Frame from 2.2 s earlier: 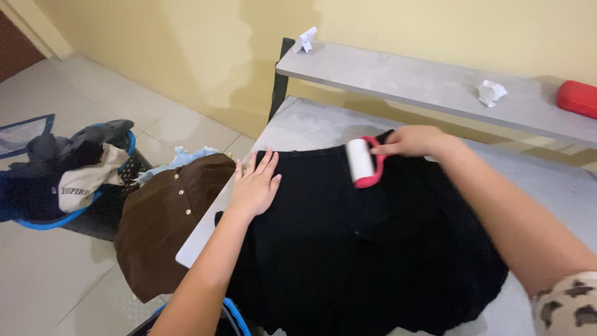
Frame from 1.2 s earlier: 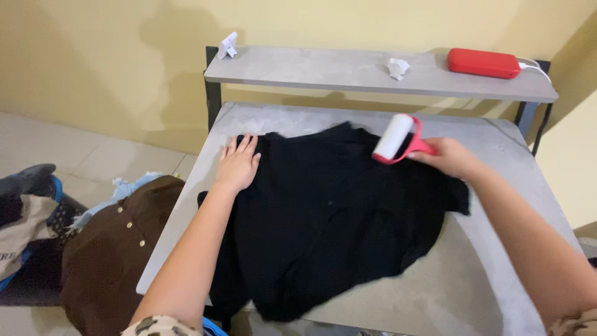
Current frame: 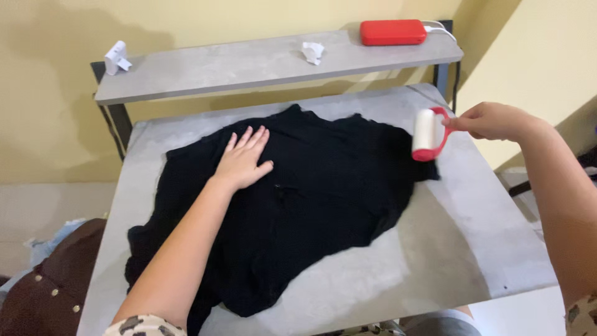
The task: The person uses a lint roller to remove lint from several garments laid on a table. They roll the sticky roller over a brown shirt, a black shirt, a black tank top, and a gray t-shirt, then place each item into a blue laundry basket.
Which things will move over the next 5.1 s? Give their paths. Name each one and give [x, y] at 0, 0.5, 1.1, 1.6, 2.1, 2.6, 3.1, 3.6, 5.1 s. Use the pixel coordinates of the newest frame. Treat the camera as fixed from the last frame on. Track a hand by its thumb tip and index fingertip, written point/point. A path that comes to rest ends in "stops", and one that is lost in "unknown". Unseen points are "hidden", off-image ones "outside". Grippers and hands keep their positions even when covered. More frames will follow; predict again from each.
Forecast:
red lint roller: [430, 133] [342, 182] [440, 170] [346, 182] [413, 177] [392, 133] [409, 122] [300, 132] [237, 153]
black ruffled garment: [280, 201] [280, 201] [280, 201] [280, 201] [280, 201] [280, 201] [310, 196] stops
left hand: [270, 167]/[265, 132] [315, 184]/[311, 140] [313, 186]/[308, 139] [310, 187]/[306, 137] [308, 188]/[304, 137] [326, 191]/[325, 143] [253, 176]/[233, 149] [264, 197]/[246, 146] [239, 199]/[211, 145]
right hand: [444, 127]/[466, 137] [355, 173]/[368, 180] [453, 164]/[471, 163] [361, 171]/[375, 177] [428, 170]/[446, 170] [404, 158]/[406, 150] [418, 143]/[432, 140] [317, 132]/[329, 144] [239, 141]/[271, 144]

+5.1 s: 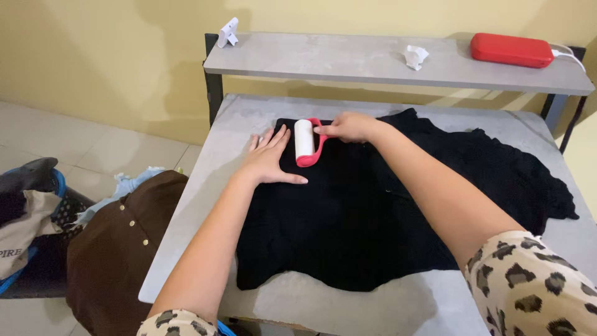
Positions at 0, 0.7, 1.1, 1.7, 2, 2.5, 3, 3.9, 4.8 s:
red lint roller: [309, 142] [373, 129] [316, 173] [423, 134] [392, 160] [377, 135] [253, 207] [434, 144] [388, 160]
left hand: [302, 187]/[286, 130] [300, 185]/[285, 129] [287, 188]/[283, 125] [292, 181]/[277, 132] [297, 215]/[262, 181] [249, 217]/[236, 187] [234, 221]/[235, 196] [277, 196]/[268, 171] [371, 209]/[366, 143]
right hand: [315, 131]/[343, 141] [386, 117]/[408, 134] [324, 164]/[341, 169] [434, 160]/[436, 153] [408, 178]/[409, 162] [393, 161]/[395, 149] [259, 197]/[280, 195] [461, 139]/[468, 171] [399, 151]/[407, 159]

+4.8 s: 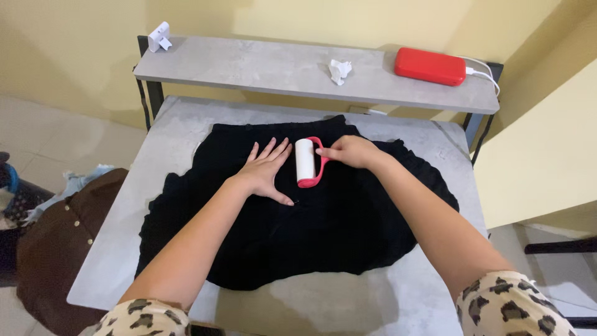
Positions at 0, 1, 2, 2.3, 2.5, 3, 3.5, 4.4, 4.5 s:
red lint roller: [310, 161] [419, 206] [81, 92] outside outside [19, 268] [76, 315] [40, 297] [25, 277]
black ruffled garment: [298, 205] [299, 200] [43, 244] outside outside [46, 222] stops
left hand: [288, 210]/[289, 144] [233, 286]/[234, 254] outside outside outside outside/[51, 334] outside outside/[9, 319] outside
right hand: [316, 153]/[331, 160] [432, 244]/[433, 222] [107, 147]/[111, 135] [2, 120]/[4, 104] outside/[2, 130] [64, 286]/[52, 277] [107, 328]/[99, 321] outside/[51, 327] [51, 323]/[41, 305]

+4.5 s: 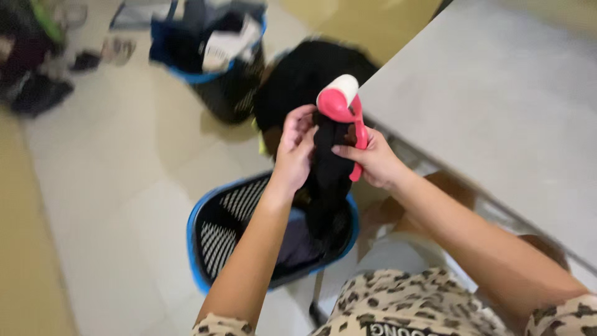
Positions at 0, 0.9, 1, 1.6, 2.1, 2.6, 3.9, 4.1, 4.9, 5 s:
red lint roller: [344, 108] outside outside hidden outside outside outside outside outside outside
black tank top: [329, 173] outside outside outside outside outside stops
left hand: [318, 130]/[313, 107] outside outside outside outside [580, 133]/[579, 111] [570, 105]/[589, 91] [569, 105]/[588, 90] outside outside
right hand: [340, 153]/[338, 136] outside outside outside outside outside outside outside outside outside

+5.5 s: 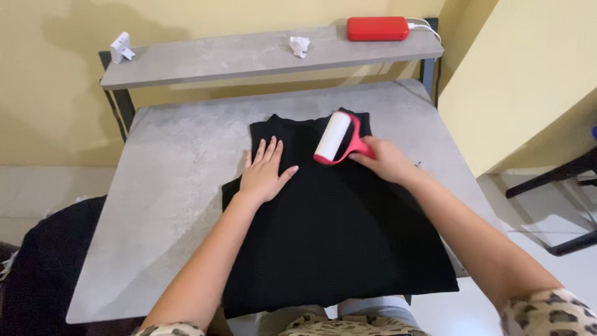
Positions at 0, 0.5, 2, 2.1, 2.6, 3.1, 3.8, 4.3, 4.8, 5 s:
red lint roller: [340, 139] [332, 115] [359, 137] [318, 152] [245, 182] [316, 173] [437, 167] [318, 202] [375, 192] [425, 190]
black tank top: [331, 215] [327, 196] [319, 193] stops
left hand: [295, 169]/[278, 141] [276, 151]/[270, 131] [241, 174]/[241, 158] [235, 182]/[239, 166] [227, 191]/[228, 168] [226, 193]/[227, 170] [222, 189]/[225, 168] [279, 207]/[273, 183] stops
right hand: [353, 157]/[362, 147] [346, 132]/[347, 127] [389, 147]/[391, 133] [345, 161]/[342, 143] [261, 172]/[258, 164] [336, 164]/[334, 160] [462, 158]/[460, 155] [341, 191]/[338, 184] [402, 182]/[397, 177] [453, 182]/[454, 175]

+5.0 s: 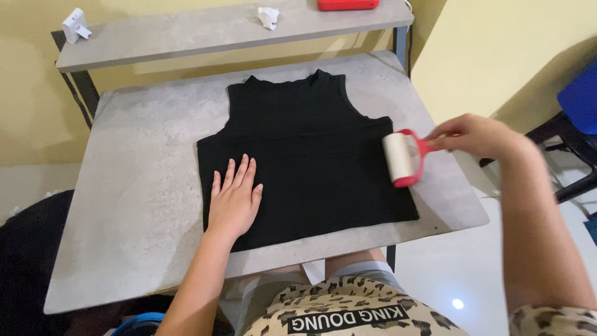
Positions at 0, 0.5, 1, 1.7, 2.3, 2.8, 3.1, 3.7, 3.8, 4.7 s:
red lint roller: [405, 157] [325, 192] [386, 189] [305, 206] [286, 223] [414, 209] [408, 179] [241, 209] [228, 211] [238, 172]
left hand: [260, 185]/[252, 160] [281, 196]/[275, 168] [276, 199]/[270, 172] [213, 221]/[202, 200] [210, 226]/[198, 203] [202, 227]/[191, 206] [234, 232]/[232, 209] [316, 275]/[312, 227] [316, 276]/[313, 228] [304, 244]/[299, 201]
right hand: [431, 147]/[432, 141] [354, 182]/[348, 176] [412, 182]/[411, 175] [337, 199]/[331, 191] [308, 217]/[309, 204] [444, 203]/[445, 195] [442, 179]/[438, 171] [265, 204]/[257, 196] [254, 205]/[245, 196] [257, 166]/[251, 158]

